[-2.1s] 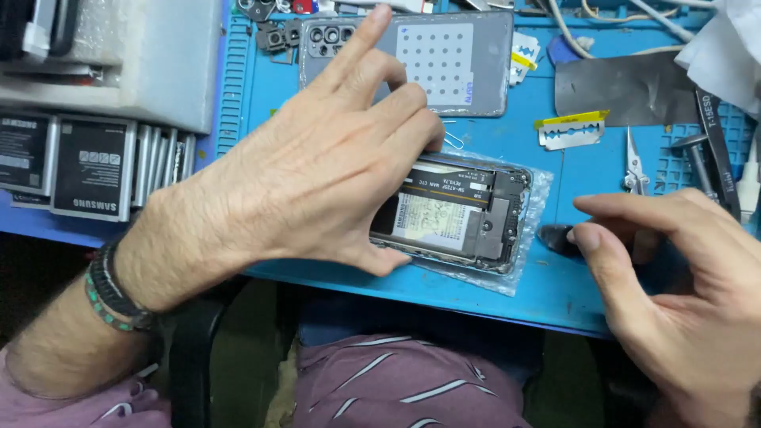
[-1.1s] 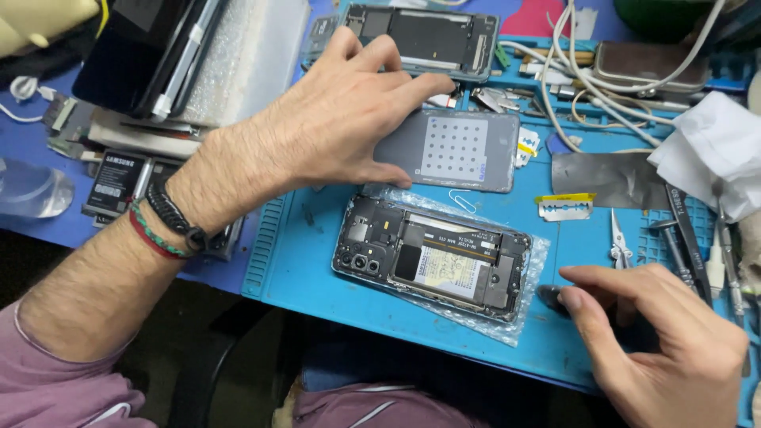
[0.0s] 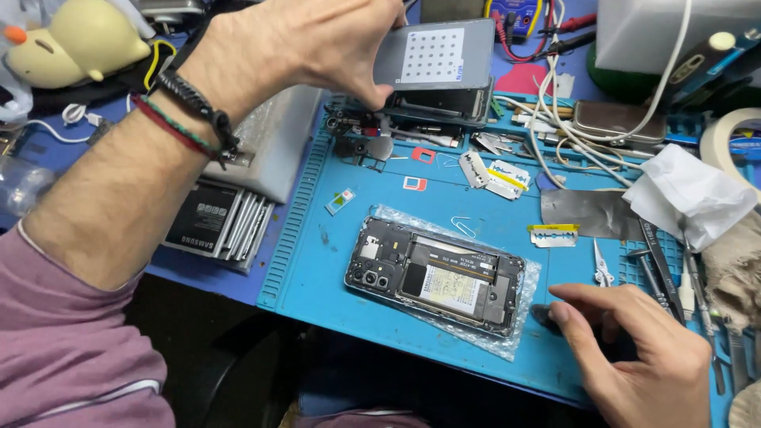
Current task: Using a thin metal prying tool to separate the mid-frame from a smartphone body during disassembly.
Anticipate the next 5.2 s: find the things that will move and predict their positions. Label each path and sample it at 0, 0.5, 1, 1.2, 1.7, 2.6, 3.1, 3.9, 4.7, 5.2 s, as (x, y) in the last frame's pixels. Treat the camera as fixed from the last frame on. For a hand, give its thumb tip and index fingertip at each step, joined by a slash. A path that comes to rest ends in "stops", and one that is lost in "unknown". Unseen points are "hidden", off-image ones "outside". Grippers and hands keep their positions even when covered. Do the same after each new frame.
opened smartphone body: (434, 276) (434, 276) (434, 276) (440, 275) (427, 282) (432, 288) (424, 294) stops
gray phone back cover with sticker: (416, 57) (415, 81) hidden hidden hidden hidden hidden hidden hidden hidden
bubble wrap sheet: (526, 307) (526, 307) (526, 307) (522, 299) (510, 294) (517, 301) (436, 250) stops
left hand: (386, 102)/(382, 30) (385, 111)/(403, 56) unknown
right hand: (559, 303)/(556, 290) (555, 300)/(553, 293) (586, 303)/(583, 297) (586, 298)/(582, 294) (589, 283)/(584, 284) (653, 303)/(643, 300) (715, 378)/(717, 384) (486, 299)/(494, 266) (538, 289)/(517, 266) (500, 291)/(476, 268)

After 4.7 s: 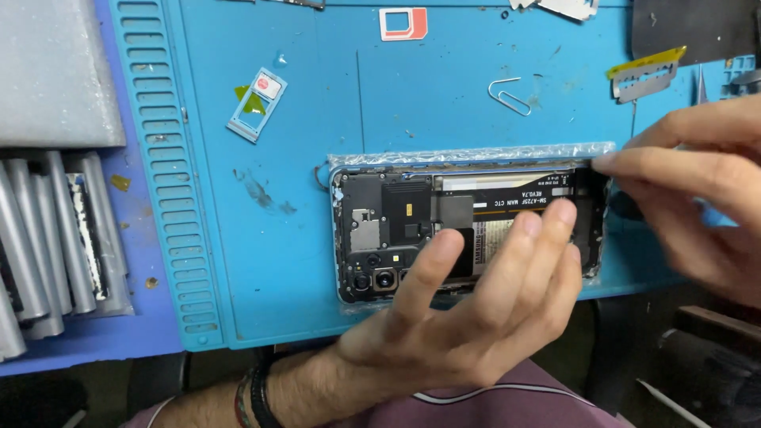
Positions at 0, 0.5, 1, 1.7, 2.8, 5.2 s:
opened smartphone body: (470, 232) (469, 231) (470, 231) (477, 228) (457, 234) (441, 222)
left hand: (563, 279)/(564, 247) (559, 267)/(561, 252) (556, 270)/(562, 250) (569, 291)/(570, 250) (575, 264)/(580, 233) (573, 260)/(583, 232)
right hand: (629, 173)/(599, 147) (583, 195)/(541, 168) (673, 131)/(676, 62) (558, 220)/(546, 170) (727, 121)/(730, 99) outside/(750, 164)

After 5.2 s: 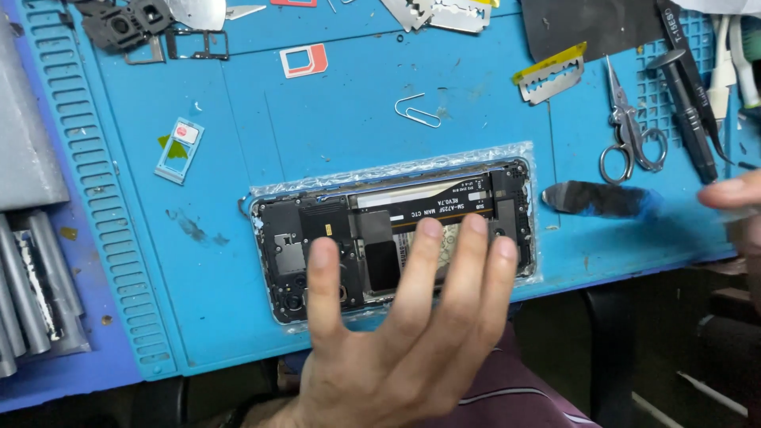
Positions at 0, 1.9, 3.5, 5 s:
flat black plastic piece: (601, 200) (619, 204) (655, 54) hidden
thin metal prying tool: hidden hidden (680, 114) (617, 152)
left hand: (507, 270)/(505, 243) (481, 264)/(497, 209) (493, 254)/(497, 214) (483, 268)/(497, 210)
right hand: outside/(736, 142) (644, 217)/(626, 180) (705, 114)/(617, 141) (633, 136)/(599, 150)

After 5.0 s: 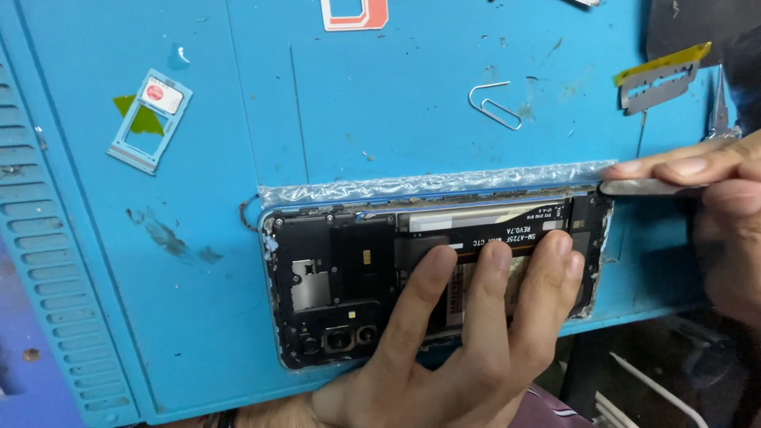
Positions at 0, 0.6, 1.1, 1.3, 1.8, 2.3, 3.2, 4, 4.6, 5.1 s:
opened smartphone body: (434, 271) (438, 277) (440, 280) (439, 282) (442, 283) (441, 282) (444, 282) stops
thin metal prying tool: (696, 190) (689, 194) (690, 196) (694, 197) (682, 202) (685, 197) (691, 198) (682, 191) (682, 194) outside
left hand: (548, 324)/(581, 261) (558, 324)/(584, 265) (560, 335)/(581, 272) (561, 337)/(582, 273) (562, 333)/(582, 273) (558, 335)/(581, 273) (562, 335)/(583, 273) (563, 335)/(586, 272) (565, 334)/(586, 272) (569, 328)/(590, 280)
right hand: (730, 179)/(666, 181) (724, 187)/(697, 182) (720, 186)/(697, 183) (726, 185)/(682, 179) (711, 189)/(678, 185) (718, 189)/(703, 182) (709, 191)/(669, 186) (697, 185)/(679, 182) (694, 192)/(685, 180) (712, 152)/(643, 130)

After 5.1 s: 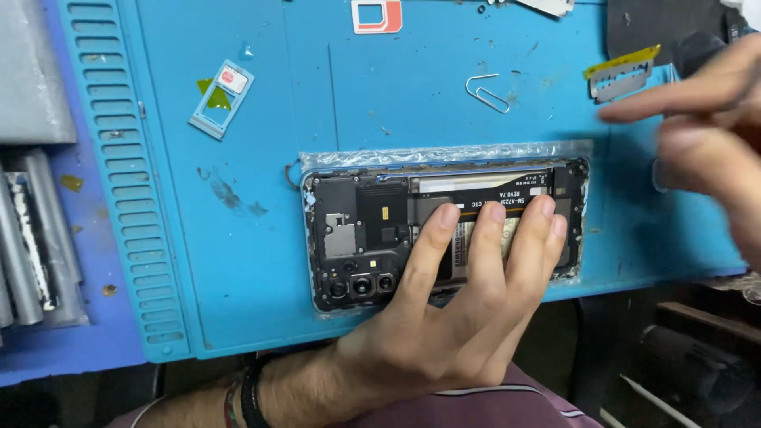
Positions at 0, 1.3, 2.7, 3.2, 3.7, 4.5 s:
thin metal prying tool: (728, 113) hidden (655, 152) (649, 164) (657, 169) (649, 172)

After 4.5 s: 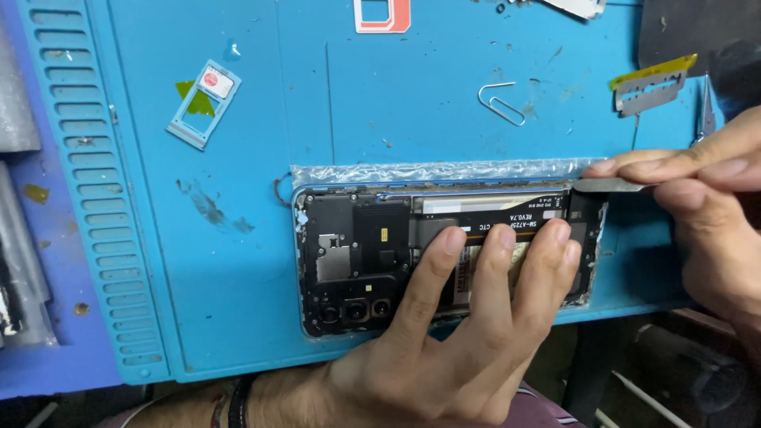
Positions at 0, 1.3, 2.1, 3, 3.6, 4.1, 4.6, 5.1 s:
thin metal prying tool: (672, 184) (675, 183) (666, 181) (671, 180) (672, 181) (664, 190) (713, 182) hidden
left hand: (558, 297)/(577, 243) (554, 301)/(578, 251) (555, 300)/(577, 249) (561, 298)/(578, 247) (564, 301)/(579, 247) (558, 297)/(580, 249) (563, 304)/(581, 252) (565, 292)/(591, 249)
right hand: (677, 176)/(630, 176) (670, 173)/(628, 172) (669, 175)/(625, 172) (663, 177)/(617, 172) (667, 179)/(621, 177) (664, 182)/(618, 178) (757, 183)/(689, 157) outside/(744, 149)

